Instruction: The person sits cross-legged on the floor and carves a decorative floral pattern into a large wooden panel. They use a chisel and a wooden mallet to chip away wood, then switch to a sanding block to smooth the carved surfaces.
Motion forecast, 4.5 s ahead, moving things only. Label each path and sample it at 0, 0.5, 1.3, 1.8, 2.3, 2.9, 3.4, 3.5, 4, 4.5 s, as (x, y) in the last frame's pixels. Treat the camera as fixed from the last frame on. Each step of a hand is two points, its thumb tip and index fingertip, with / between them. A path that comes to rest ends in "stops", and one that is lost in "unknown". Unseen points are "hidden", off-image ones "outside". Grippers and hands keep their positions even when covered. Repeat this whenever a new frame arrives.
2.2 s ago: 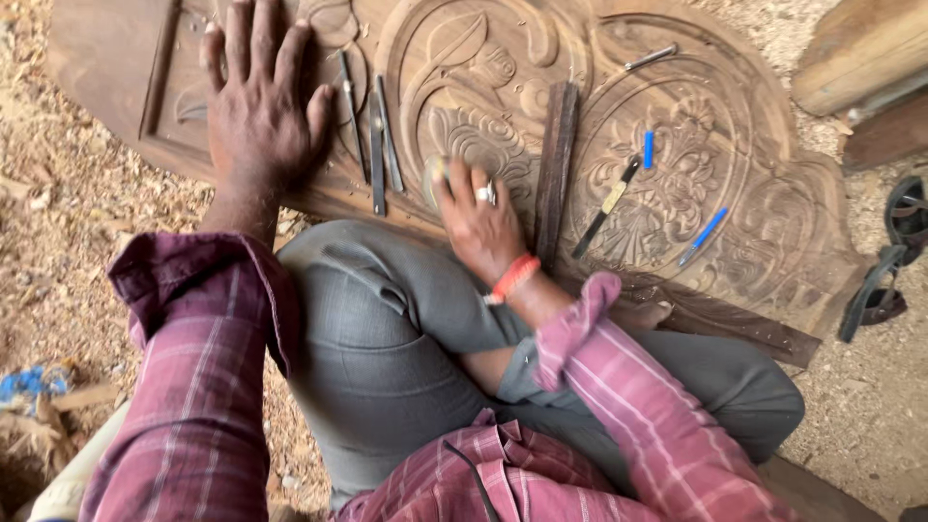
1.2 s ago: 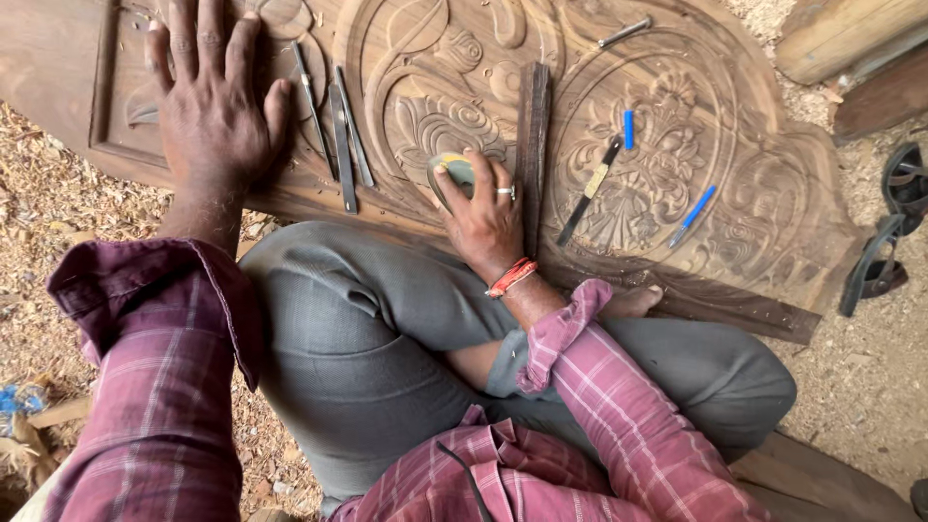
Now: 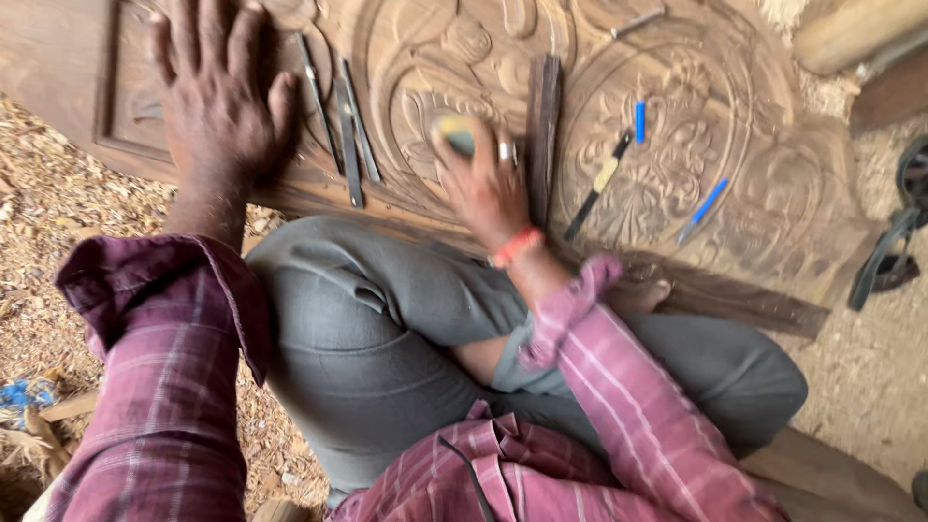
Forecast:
green and yellow sanding disc: (457, 139) (457, 130) (453, 154) (422, 108) (428, 133) (497, 182) (473, 148) (484, 171) (484, 149) (466, 139)
left hand: (288, 66)/(244, 5) (286, 68)/(242, 5) (288, 68)/(247, 6) (284, 61)/outside (284, 64)/outside (457, 235)/(436, 179) (447, 231)/(432, 178) (450, 229)/(437, 178) (453, 234)/(433, 178) (454, 227)/(429, 174)
right hand: (445, 175)/(437, 139) (442, 165)/(435, 131) (447, 181)/(436, 144) (425, 161)/(415, 118) (417, 175)/(416, 136) (475, 221)/(478, 183) (461, 195)/(459, 159) (467, 199)/(466, 164) (459, 189)/(463, 155) (451, 176)/(452, 138)

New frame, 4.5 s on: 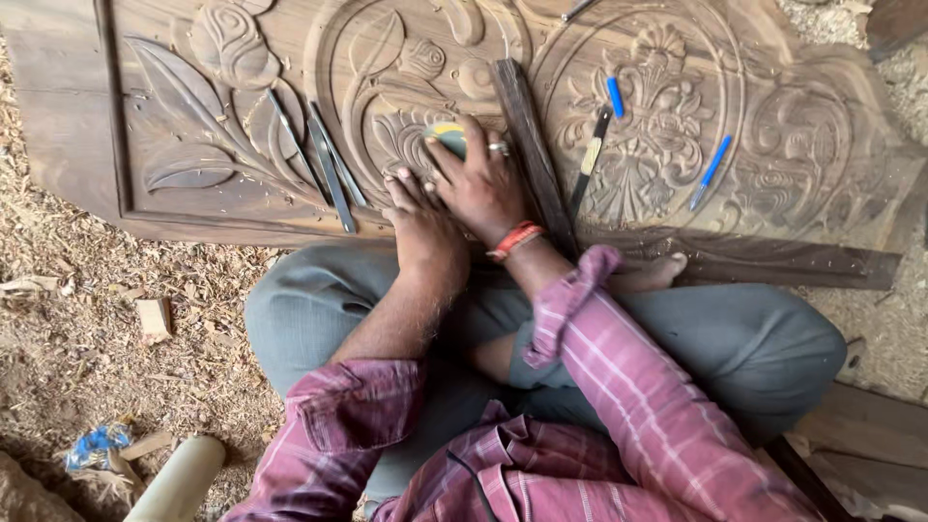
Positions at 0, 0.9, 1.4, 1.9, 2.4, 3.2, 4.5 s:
green and yellow sanding disc: (448, 139) (445, 123) (505, 176) (475, 160) (477, 162) (469, 147) (471, 150)
left hand: (453, 227)/(423, 180) (456, 215)/(433, 168) (434, 204)/(424, 162) (441, 217)/(421, 173) stops
right hand: (441, 177)/(434, 141) (443, 170)/(427, 136) (494, 198)/(486, 167) (460, 197)/(464, 161) (459, 191)/(461, 159) (468, 188)/(462, 152) (471, 182)/(467, 154)

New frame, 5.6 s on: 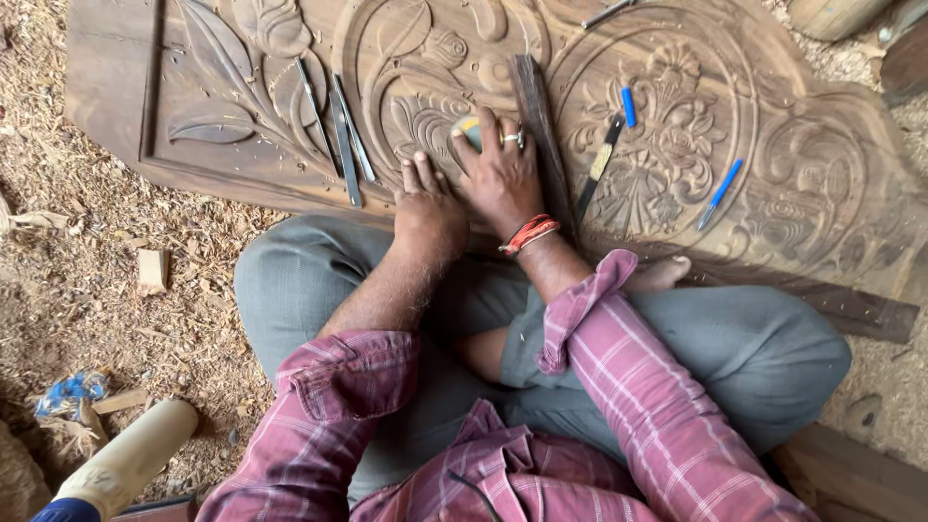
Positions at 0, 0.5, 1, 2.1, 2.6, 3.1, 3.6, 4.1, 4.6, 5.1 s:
green and yellow sanding disc: (467, 133) (457, 122) (470, 128) (451, 146) (450, 145) (431, 139) (414, 126) (483, 96) (648, 157) (650, 147)
dark wooden mallet stick: (544, 142) (544, 142) (544, 142) (544, 142) (544, 142) (544, 142) (544, 142) (544, 142) (544, 142) (546, 121)
thin metal chisel: (318, 116) (318, 116) (318, 116) (318, 116) (318, 116) (318, 116) (318, 116) (318, 116) (306, 79) (418, 35)
left hand: (453, 208)/(434, 164) (458, 211)/(431, 165) (456, 206)/(434, 165) (462, 236)/(449, 211) (465, 234)/(451, 202) (466, 234)/(445, 197) (460, 230)/(445, 197) (408, 155)/(402, 163) (317, 99)/(289, 96) (424, 59)/(424, 25)
right hand: (460, 168)/(453, 131) (460, 167)/(449, 129) (470, 171)/(454, 131) (447, 183)/(432, 152) (441, 170)/(415, 139) (436, 177)/(409, 144) (408, 162)/(384, 135) (474, 140)/(465, 116) (553, 136)/(592, 120) (532, 155)/(548, 149)

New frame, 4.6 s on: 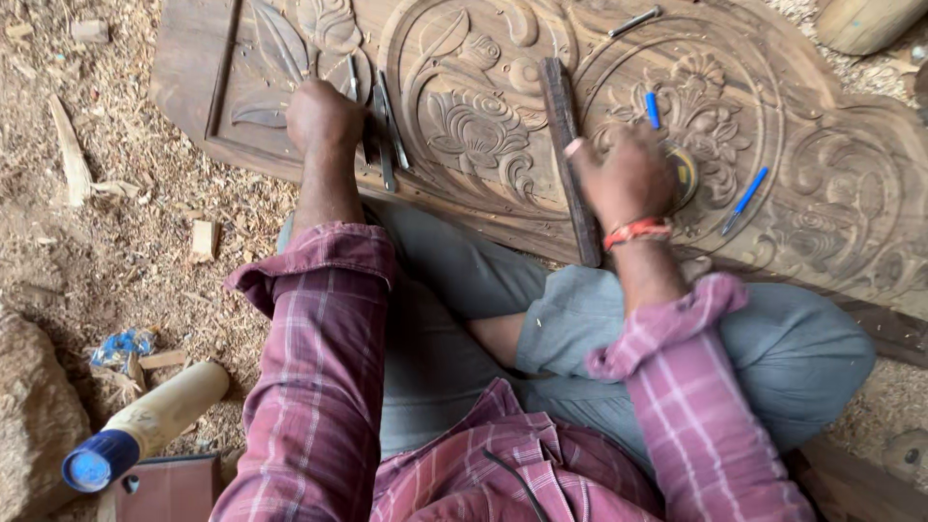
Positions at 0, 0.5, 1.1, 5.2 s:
green and yellow sanding disc: (679, 177) (669, 157) stops
dark wooden mallet stick: (570, 160) (571, 137) (582, 118) (586, 121)
thin metal chisel: (357, 99) (455, 58) (490, 98) hidden
left hand: (363, 114)/(340, 111) (457, 77)/(459, 47) (487, 104)/(497, 93) unknown
right hand: (579, 152)/(619, 138) (557, 169)/(575, 165) (571, 115)/(580, 101) (565, 112)/(589, 66)

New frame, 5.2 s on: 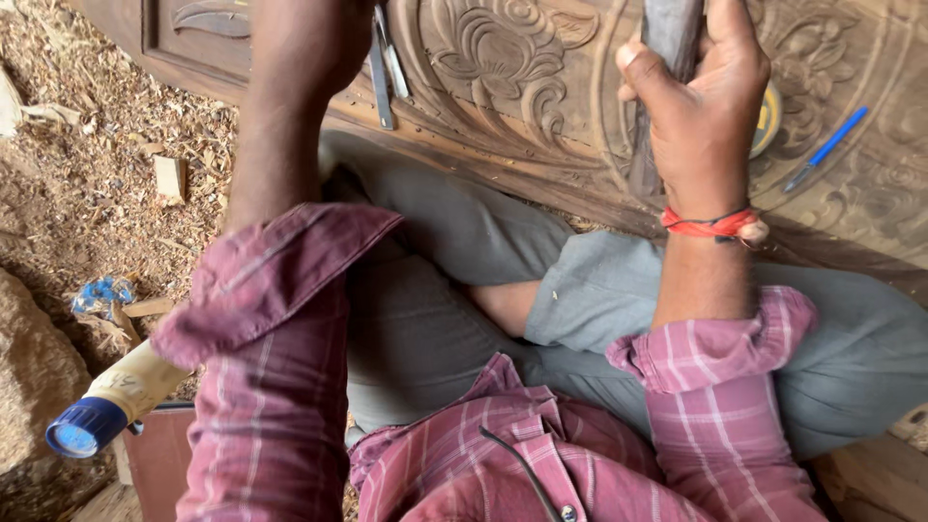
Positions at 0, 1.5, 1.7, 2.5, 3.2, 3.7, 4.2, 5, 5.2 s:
green and yellow sanding disc: (764, 119) (764, 119) (764, 119) (759, 113) (535, 141) (517, 129) (550, 129) (856, 225) (815, 232)
dark wooden mallet stick: (664, 80) (639, 67) (641, 75) (636, 77) (636, 77) (636, 77) (636, 77) (636, 77) (644, 109)
thin metal chisel: hidden hidden (518, 54) (440, 26) hidden hidden hidden (448, 75) (448, 75)
narrow steel gouge chisel: (393, 58) (393, 58) (393, 58) (393, 58) (393, 58) (393, 58) (393, 58) (393, 58) (418, 65)
right hand: (621, 51)/outside (617, 82)/(671, 30) (622, 80)/(670, 47) (693, 100)/(753, 56) (537, 149)/(548, 123) (538, 150)/(547, 119) (562, 123)/(586, 89) (651, 132)/(701, 103) (617, 169)/(666, 123)

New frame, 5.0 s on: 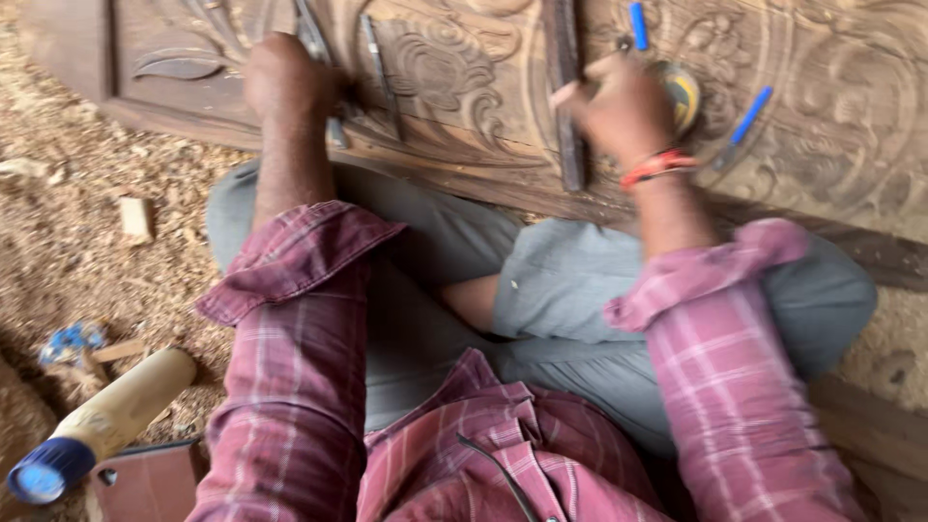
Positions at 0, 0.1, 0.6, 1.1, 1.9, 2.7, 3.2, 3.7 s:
green and yellow sanding disc: (676, 99) (640, 106) stops
dark wooden mallet stick: (566, 87) (563, 86) (640, 99) (660, 85) hidden (655, 83) (647, 84) (566, 69)
narrow steel gouge chisel: (319, 36) (330, 39) (485, 69) (499, 73) hidden hidden hidden (559, 52)
left hand: (347, 81)/(305, 80) (339, 79)/(304, 79) (482, 64)/(476, 55) (473, 73)/(472, 81) (489, 74)/(487, 71) (490, 66)/(480, 61) (494, 74)/(482, 66) (499, 77)/(486, 64)
right hand: (570, 103)/(610, 73) (549, 142)/(585, 96) (621, 40)/(614, 44) (620, 55)/(618, 82) (584, 98)/(598, 48) (622, 58)/(621, 81) (612, 63)/(620, 72) (575, 98)/(587, 40)

